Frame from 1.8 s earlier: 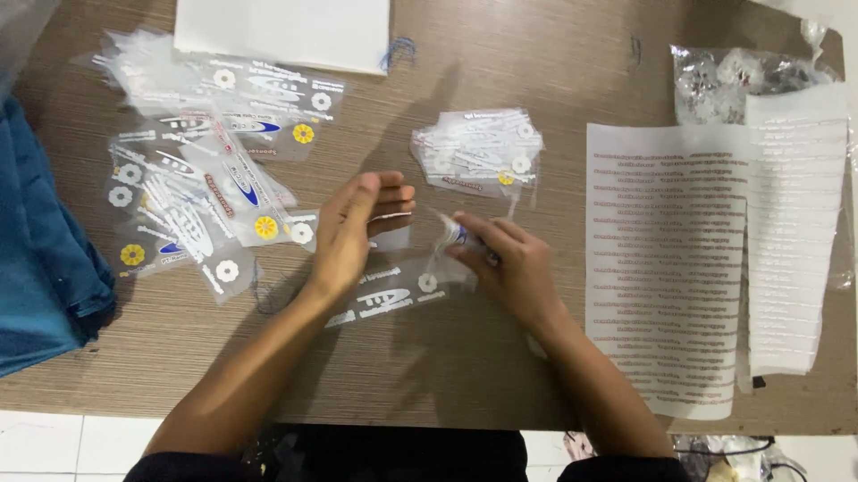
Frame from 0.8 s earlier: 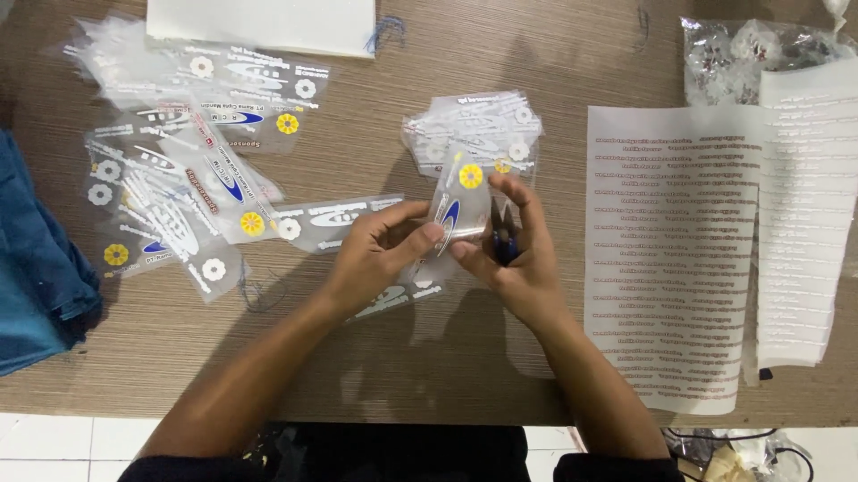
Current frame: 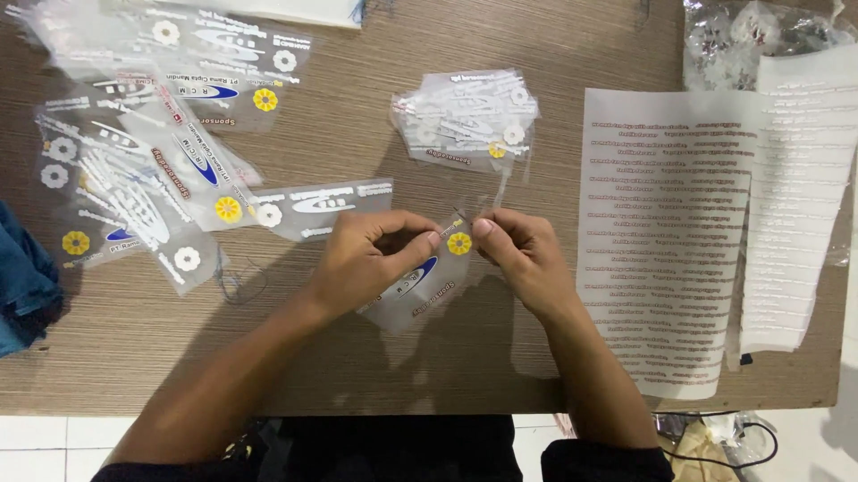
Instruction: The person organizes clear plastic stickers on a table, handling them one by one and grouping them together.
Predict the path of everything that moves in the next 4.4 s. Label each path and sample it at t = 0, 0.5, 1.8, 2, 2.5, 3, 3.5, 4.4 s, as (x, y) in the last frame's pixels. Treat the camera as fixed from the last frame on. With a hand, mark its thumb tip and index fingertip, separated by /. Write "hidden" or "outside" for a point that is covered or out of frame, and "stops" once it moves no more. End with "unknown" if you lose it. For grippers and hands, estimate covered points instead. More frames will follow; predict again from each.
black thread snips with blue handle: (469, 222) (470, 225) (588, 192) (582, 198) (556, 149) (431, 204) (410, 216) (432, 252)
clear sticker with blue logo and yellow flower: (422, 272) (422, 274) (489, 213) (494, 205) (472, 136) (468, 117) stops
clear sticker with white print: (377, 282) (377, 282) (377, 282) (377, 282) (377, 282) (377, 282) (377, 282) (378, 250)
left hand: (435, 237)/(445, 233) (435, 242)/(445, 236) (430, 232)/(439, 218) (425, 224)/(434, 206) (384, 177)/(388, 157) (274, 126)/(260, 100) (211, 104)/(192, 71) (308, 125)/(336, 123)
right hand: (474, 219)/(465, 248) (481, 221)/(483, 256) (555, 185)/(547, 184) (580, 178)/(547, 190) (523, 147)/(536, 142) (393, 212)/(415, 186) (378, 224)/(386, 190) (401, 266)/(408, 220)

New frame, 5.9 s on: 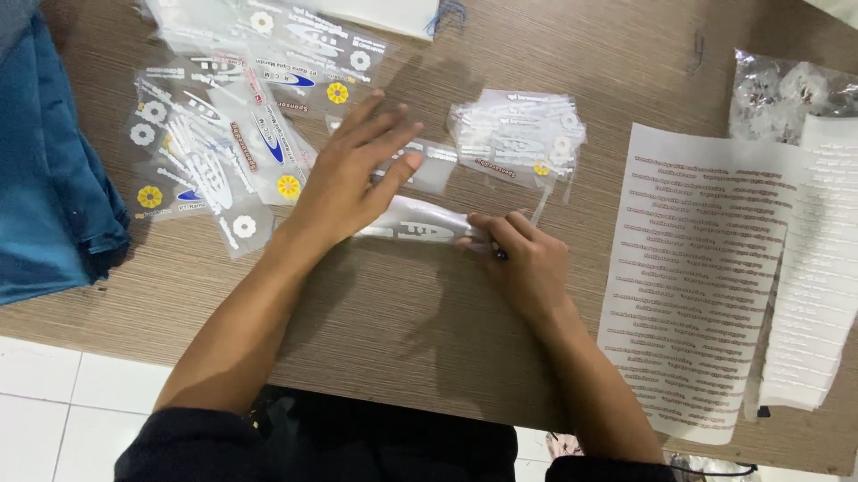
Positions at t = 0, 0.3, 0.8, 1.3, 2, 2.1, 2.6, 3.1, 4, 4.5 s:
black thread snips with blue handle: (497, 249) (554, 233) (541, 259) (535, 240) (524, 241) (522, 247) (520, 257) (518, 265) (537, 252) (539, 253)
clear sticker with white print: (418, 224) (467, 171) (458, 258) (450, 275) (450, 276) (450, 276) (447, 271) (447, 271) (457, 263) (463, 262)
left hand: (418, 160)/(422, 127) (399, 164)/(423, 125) (473, 252)/(480, 259) (496, 305)/(490, 289) (497, 312)/(484, 290) (496, 309)/(480, 283) (483, 312)/(476, 250) (483, 310)/(472, 256) (472, 279)/(473, 229) (499, 301)/(506, 207)
right hand: (457, 241)/(471, 221) (503, 216)/(519, 200) (490, 240)/(509, 205) (492, 244)/(486, 242) (492, 257)/(487, 262) (489, 262)/(486, 268) (476, 279)/(468, 272) (465, 291)/(462, 276) (498, 262)/(491, 261) (496, 252)/(491, 253)

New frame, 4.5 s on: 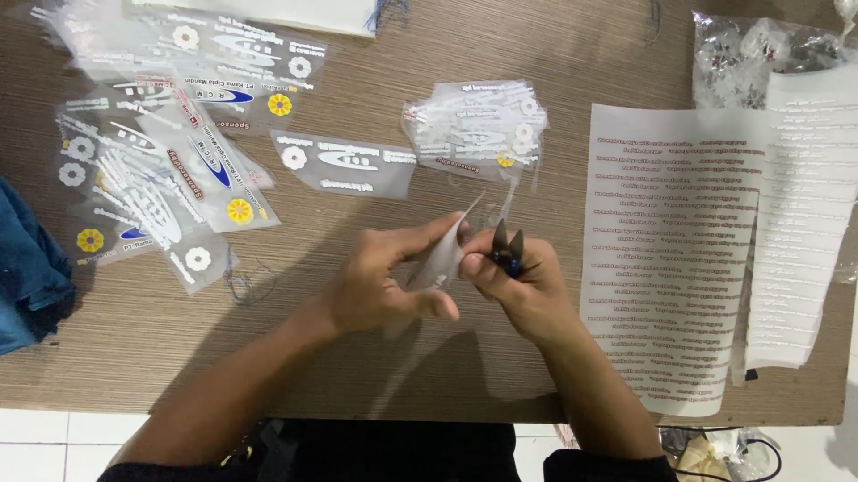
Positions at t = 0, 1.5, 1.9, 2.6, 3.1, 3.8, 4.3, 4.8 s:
black thread snips with blue handle: (507, 253) (486, 251) (461, 235) (458, 236) (487, 247) (522, 207) (524, 217) (553, 206)
clear sticker with white print: (434, 265) (419, 274) (424, 278) (421, 282) (418, 275) (409, 182) (447, 200) (470, 203)
left hand: (465, 313)/(465, 210) (437, 232)/(440, 238) (443, 241)/(446, 243) (442, 242)/(445, 245) (439, 222)/(441, 221) (433, 193)/(441, 192) (456, 251)/(457, 187) (428, 237)/(424, 177)
right hand: (462, 256)/(457, 257) (488, 229)/(466, 260) (474, 235)/(464, 271) (469, 237)/(465, 276) (451, 259)/(454, 259) (504, 208)/(484, 209) (490, 219)/(487, 204) (514, 200)/(515, 202)

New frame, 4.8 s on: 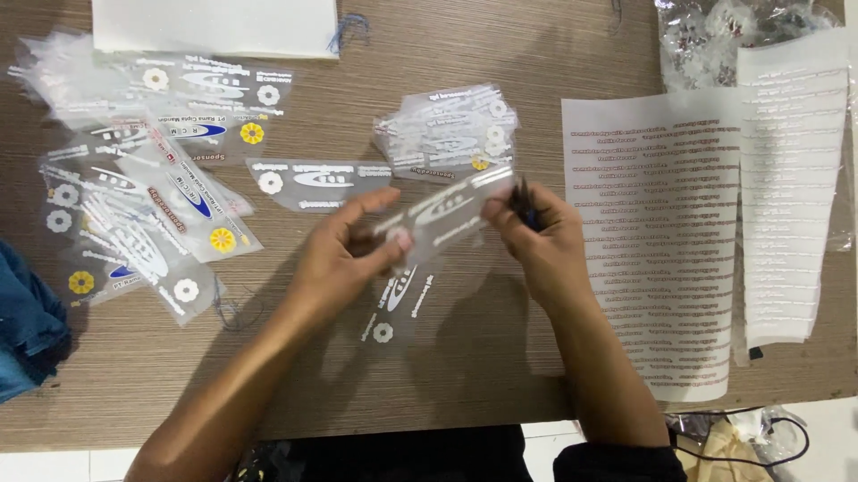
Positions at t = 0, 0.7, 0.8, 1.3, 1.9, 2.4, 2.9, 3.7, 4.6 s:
black thread snips with blue handle: (524, 208) (539, 201) (499, 227) (460, 248) (530, 212) (523, 220) (504, 234) (502, 226) (441, 238)
clear sticker with white print: (446, 212) (455, 130) stops
clear sticker with white print: (399, 297) (399, 297) (399, 297) (402, 273) (451, 242) (462, 252) (423, 326) (409, 321) (411, 317)
left hand: (404, 250)/(396, 192) (373, 224)/(335, 159) (363, 213)/(339, 159) (400, 233)/(393, 188) (433, 256)/(436, 231) (435, 258)/(443, 244) (441, 277)/(439, 264) (429, 245)/(434, 249) (421, 242)/(431, 242)
right hand: (486, 206)/(487, 207) (493, 188)/(506, 179) (457, 228)/(464, 207) (427, 253)/(425, 226) (494, 200)/(483, 194) (472, 214)/(473, 208) (458, 234)/(461, 232) (480, 219)/(459, 234) (452, 238)/(456, 281)

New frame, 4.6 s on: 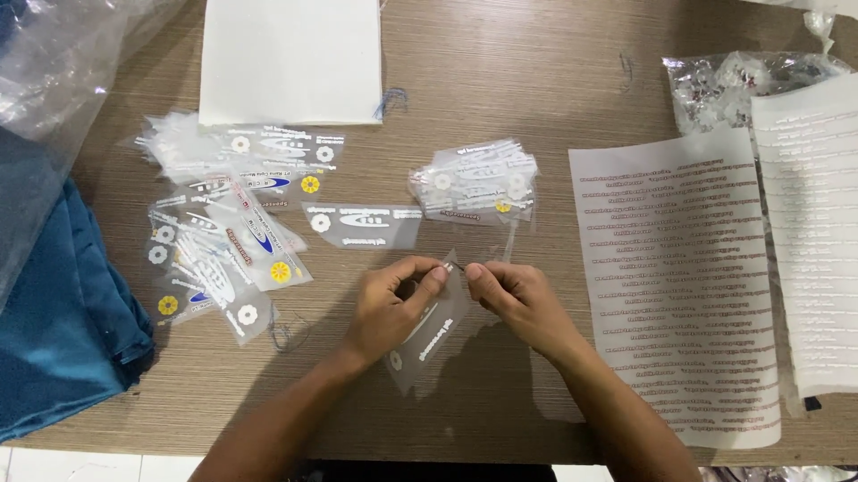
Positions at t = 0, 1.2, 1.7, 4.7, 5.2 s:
black thread snips with blue handle: (461, 268) (468, 264) (566, 230) hidden hidden
clear sticker with white print: (426, 325) (427, 327) (484, 244) (488, 184) (488, 184)
clear sticker with white print: (363, 224) (363, 224) (363, 224) (376, 228) (379, 232)
left hand: (443, 271)/(452, 271) (450, 273)/(456, 274) (450, 290)/(451, 278) (402, 255)/(370, 211) (402, 248)/(381, 216)
right hand: (470, 267)/(475, 307) (474, 263)/(477, 299) (535, 223)/(530, 234) unknown

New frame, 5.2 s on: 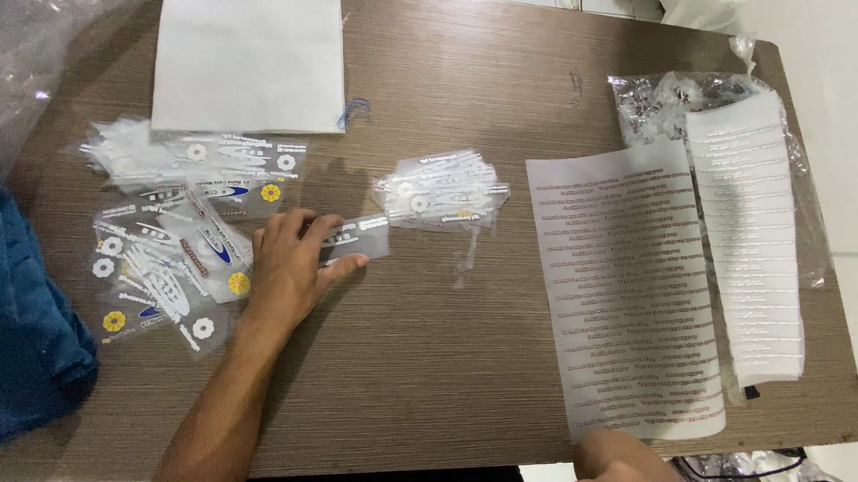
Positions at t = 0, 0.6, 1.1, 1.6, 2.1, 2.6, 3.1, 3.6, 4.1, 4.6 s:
black thread snips with blue handle: hidden (466, 269) (418, 268) (428, 265) (452, 254) (447, 256) (457, 237) (476, 226) (519, 204) (530, 206)
clear sticker with white print: (338, 240) (363, 260) (359, 259) (364, 261) (378, 223) (368, 233) (373, 233) (378, 225) (432, 184) (435, 188)
left hand: (361, 256)/(339, 224) (367, 274)/(360, 225) (273, 198)/(292, 192) (265, 196)/(298, 193) (253, 204)/(310, 199) (348, 240)/(355, 223) (346, 233)/(345, 216) (332, 223)/(335, 217) (331, 220)/(332, 215) (362, 259)/(349, 209)

